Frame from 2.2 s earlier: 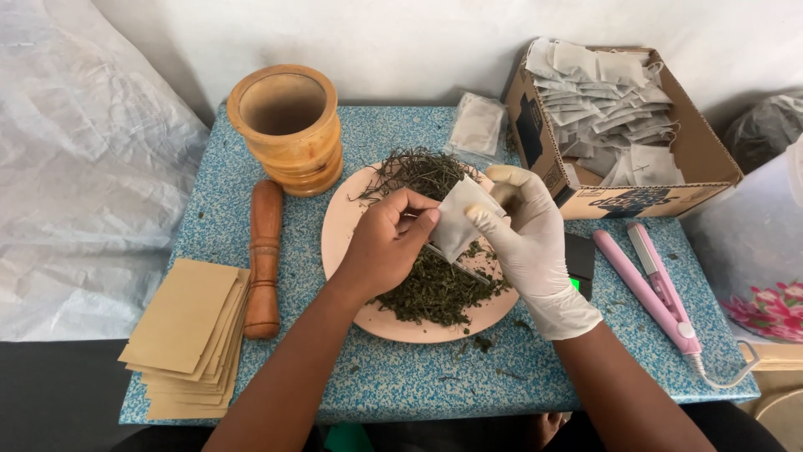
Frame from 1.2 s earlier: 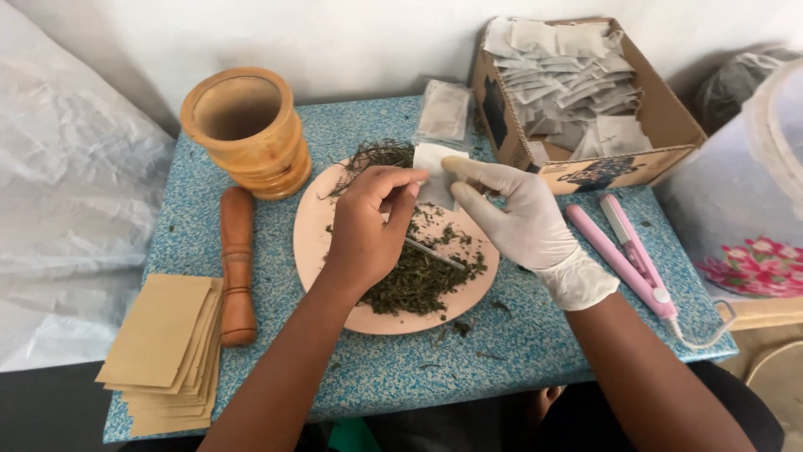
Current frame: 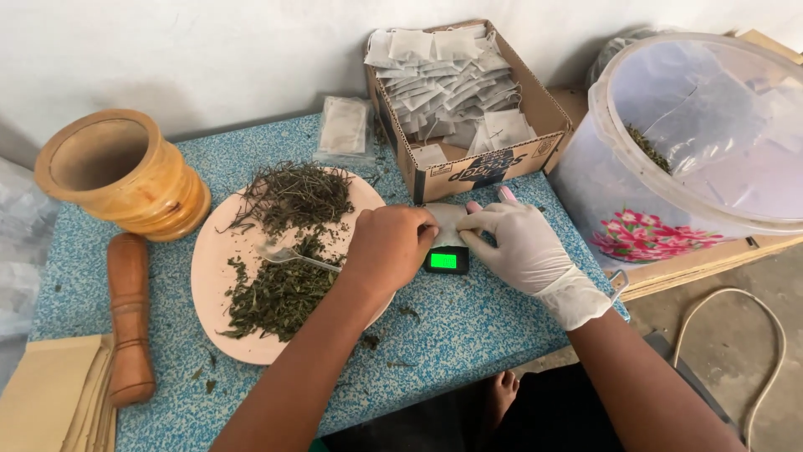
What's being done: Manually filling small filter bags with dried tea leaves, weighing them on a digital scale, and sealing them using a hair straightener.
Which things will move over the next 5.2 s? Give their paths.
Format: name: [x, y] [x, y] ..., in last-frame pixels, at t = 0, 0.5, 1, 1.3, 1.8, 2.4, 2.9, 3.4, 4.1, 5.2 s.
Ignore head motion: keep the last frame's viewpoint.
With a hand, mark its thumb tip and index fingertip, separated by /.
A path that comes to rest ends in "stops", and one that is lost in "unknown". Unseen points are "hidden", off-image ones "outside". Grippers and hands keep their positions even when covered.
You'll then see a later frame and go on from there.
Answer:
white filter tea bag: [447, 223] [446, 223] [446, 223] [446, 223] [445, 222] [447, 206] [431, 199] stops
left hand: [432, 230]/[434, 228] [433, 235]/[431, 225] [434, 234]/[430, 223] [434, 235]/[430, 224] [435, 236]/[431, 226] [428, 222]/[419, 175] [414, 215]/[404, 166] [423, 226]/[437, 216] stops
right hand: [462, 236]/[455, 229] [470, 222]/[468, 211] [462, 218]/[460, 207] [457, 224]/[459, 209] [456, 228]/[458, 213] [452, 228]/[451, 223] [480, 201]/[478, 189] [492, 244]/[510, 189] [499, 244]/[522, 196] [496, 235]/[525, 200]

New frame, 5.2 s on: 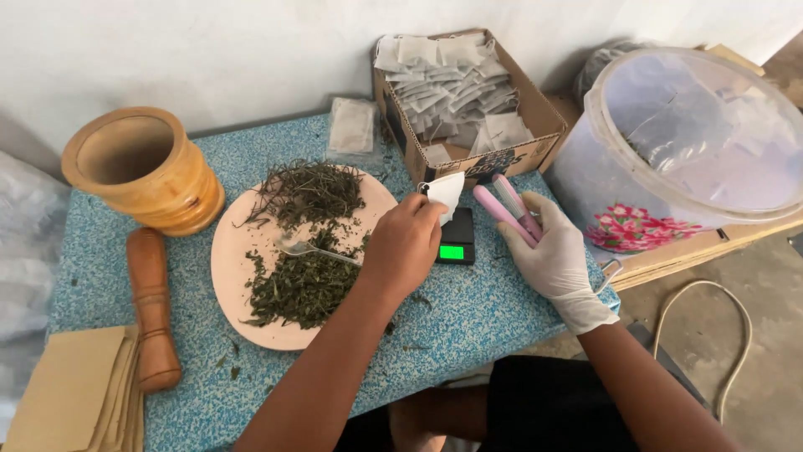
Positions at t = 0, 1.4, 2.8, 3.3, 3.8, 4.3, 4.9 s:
white filter tea bag: [444, 197] [458, 202] [434, 211] stops
pink hair straightener: [519, 222] [514, 175] [465, 200] [468, 196] [464, 198] [464, 202] [464, 205]
left hand: [434, 220]/[445, 213] [439, 218]/[440, 202] [421, 202]/[426, 195] [422, 200]/[425, 196] [422, 200]/[423, 200] stops
right hand: [499, 229]/[525, 196] [494, 203]/[511, 157] [451, 220]/[459, 186] [452, 213]/[461, 187] stops

